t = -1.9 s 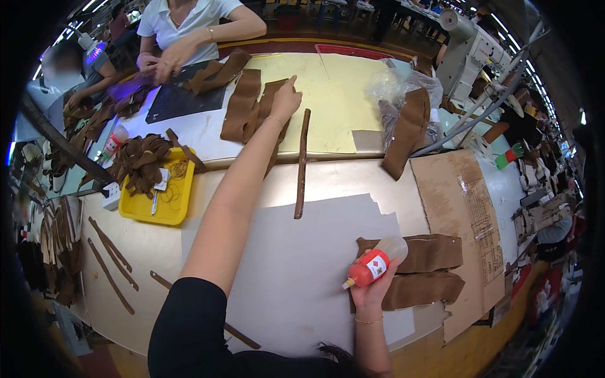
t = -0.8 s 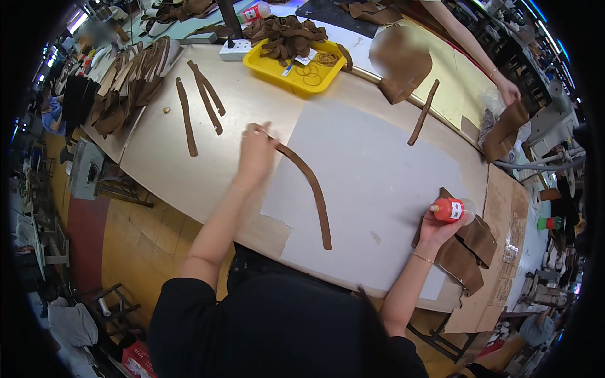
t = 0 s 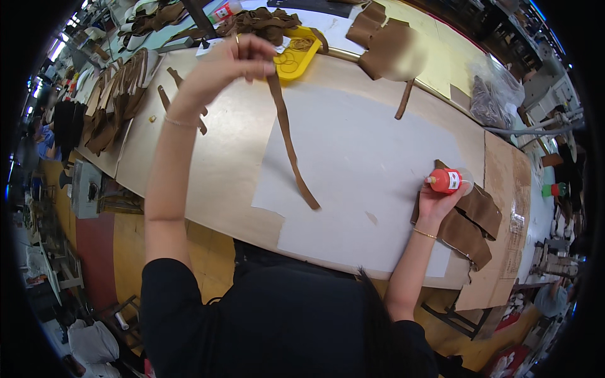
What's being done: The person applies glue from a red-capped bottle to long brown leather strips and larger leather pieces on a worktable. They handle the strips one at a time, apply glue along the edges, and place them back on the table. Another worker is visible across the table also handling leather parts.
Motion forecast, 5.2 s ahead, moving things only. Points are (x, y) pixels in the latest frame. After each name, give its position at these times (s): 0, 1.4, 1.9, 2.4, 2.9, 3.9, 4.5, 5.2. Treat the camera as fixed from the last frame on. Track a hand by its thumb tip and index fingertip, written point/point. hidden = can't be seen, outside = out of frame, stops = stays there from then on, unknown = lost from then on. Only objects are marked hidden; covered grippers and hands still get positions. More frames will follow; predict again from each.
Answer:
red-capped glue bottle: (450, 181) (447, 179) (451, 181) (453, 185) (451, 182) (453, 182) (421, 126) (341, 66)
long brown leather strip: (288, 146) (497, 235) (363, 203) (341, 156) (334, 143) (341, 148) (341, 164) (341, 164)
left hand: (270, 70)/(272, 58) (401, 267)/(428, 253) (370, 130)/(366, 127) (335, 100)/(341, 89) (340, 195)/(345, 193) (338, 256)/(355, 227) (329, 130)/(333, 112) (331, 129)/(331, 111)
right hand: (469, 187)/(452, 169) (465, 185)/(445, 169) (469, 187)/(451, 170) (470, 190)/(448, 171) (471, 191)/(448, 171) (473, 187)/(456, 169) (435, 126)/(420, 116) (324, 75)/(337, 67)

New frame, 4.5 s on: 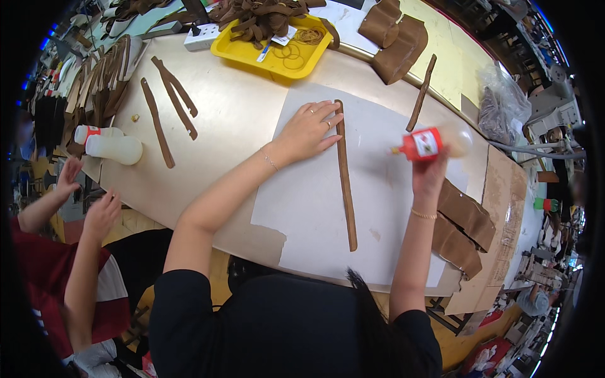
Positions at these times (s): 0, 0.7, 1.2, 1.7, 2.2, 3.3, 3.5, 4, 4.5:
red-capped glue bottle: (434, 143) (356, 68) (372, 73) (368, 77) (370, 97) (372, 143) (373, 152) (375, 172) (378, 193)
right hand: (450, 147)/(433, 131) (336, 78)/(349, 67) (353, 77)/(364, 72) (352, 79)/(364, 73) (353, 100)/(365, 93) (357, 149)/(364, 141) (357, 159)/(364, 149) (358, 181)/(366, 168) (359, 202)/(366, 189)

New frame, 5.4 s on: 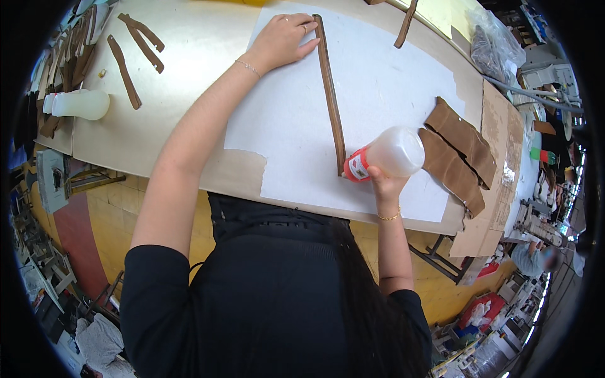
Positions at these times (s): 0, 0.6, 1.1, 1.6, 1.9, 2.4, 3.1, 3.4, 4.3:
red-capped glue bottle: (385, 156) (424, 162) (461, 134) (449, 132) (448, 131) (447, 131) (438, 128) (436, 131) (452, 126)
long brown leather strip: (331, 94) (331, 94) (331, 94) (331, 94) (331, 94) (326, 92) (374, 24) (375, 19) (393, 13)
left hand: (314, 39)/(314, 23) (313, 37)/(313, 22) (310, 27)/(302, 17) (310, 26)/(303, 15) (308, 24)/(303, 16) (317, 23)/(318, 5) outside outside (304, 88)/(306, 60)
right hand: (363, 168)/(384, 140) (449, 177)/(414, 145) (482, 147)/(457, 119) (472, 142)/(446, 118) (471, 142)/(447, 118) (469, 140)/(448, 118) (456, 137)/(435, 114) (455, 139)/(432, 115) (472, 136)/(447, 111)

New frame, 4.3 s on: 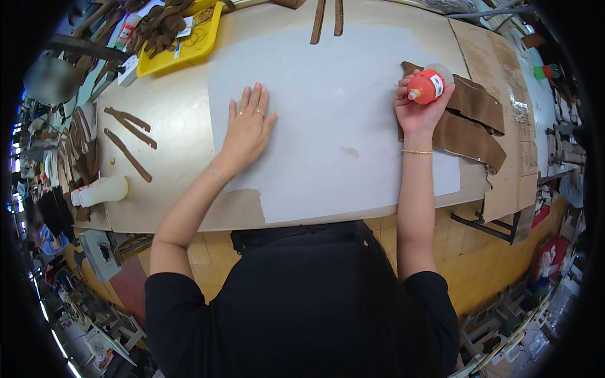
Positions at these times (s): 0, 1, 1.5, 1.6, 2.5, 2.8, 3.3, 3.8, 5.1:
long brown leather strip: (131, 118) (131, 118) (131, 118) (131, 118) (131, 118) (131, 118) (128, 124) (129, 126) (225, 145)
long brown leather strip: (132, 129) (132, 129) (132, 129) (132, 129) (132, 129) (132, 129) (130, 130) (129, 130) (216, 160)
left hand: (272, 115)/(264, 89) (309, 155)/(298, 120) (347, 166)/(337, 129) (367, 203)/(375, 170) (147, 130)/(142, 127) (155, 130)/(150, 127) (160, 145)/(153, 137) (157, 148)/(151, 138) (156, 130)/(156, 129)

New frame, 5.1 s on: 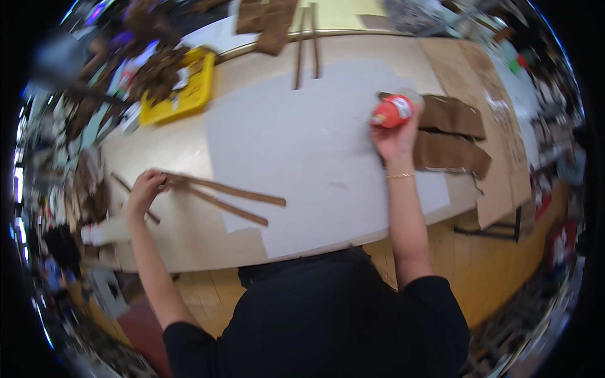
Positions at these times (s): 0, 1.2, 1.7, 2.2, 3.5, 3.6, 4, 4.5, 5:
red-capped glue bottle: (397, 109) (405, 113) (401, 110) (269, 53) (233, 62) (234, 63) (239, 67) (252, 75) (267, 87)
long brown leather strip: (227, 189) (303, 187) (284, 140) (288, 137) stops
left hand: (162, 176)/(162, 174) (258, 163)/(261, 134) (231, 93)/(230, 89) (253, 124)/(241, 106) stops
right hand: (421, 103)/(388, 98) (428, 109)/(396, 103) (424, 106)/(393, 99) (262, 59)/(269, 51) (222, 76)/(230, 62) (222, 78)/(231, 63) (225, 83)/(236, 67) (239, 93)/(250, 75) (254, 105)/(263, 87)

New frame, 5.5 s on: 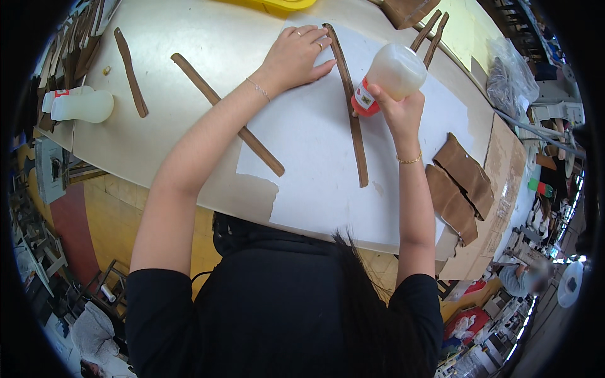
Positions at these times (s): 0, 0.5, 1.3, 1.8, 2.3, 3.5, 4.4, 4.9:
red-capped glue bottle: (389, 78) (394, 108) (404, 157) (404, 173) (398, 66) (463, 147) (457, 144) (454, 144)
left hand: (331, 60)/(328, 38) (330, 58)/(328, 37) (329, 57)/(329, 35) (329, 57)/(327, 35) (329, 58)/(329, 37) (318, 43)/(314, 27) (318, 42)/(306, 23) (323, 39)/(305, 14)
right hand: (364, 84)/(380, 72) (367, 118)/(383, 102) (380, 167)/(398, 145) (412, 182)/(408, 154) (380, 68)/(389, 57) (488, 155)/(452, 130) (476, 148)/(450, 134) (474, 147)/(448, 133)

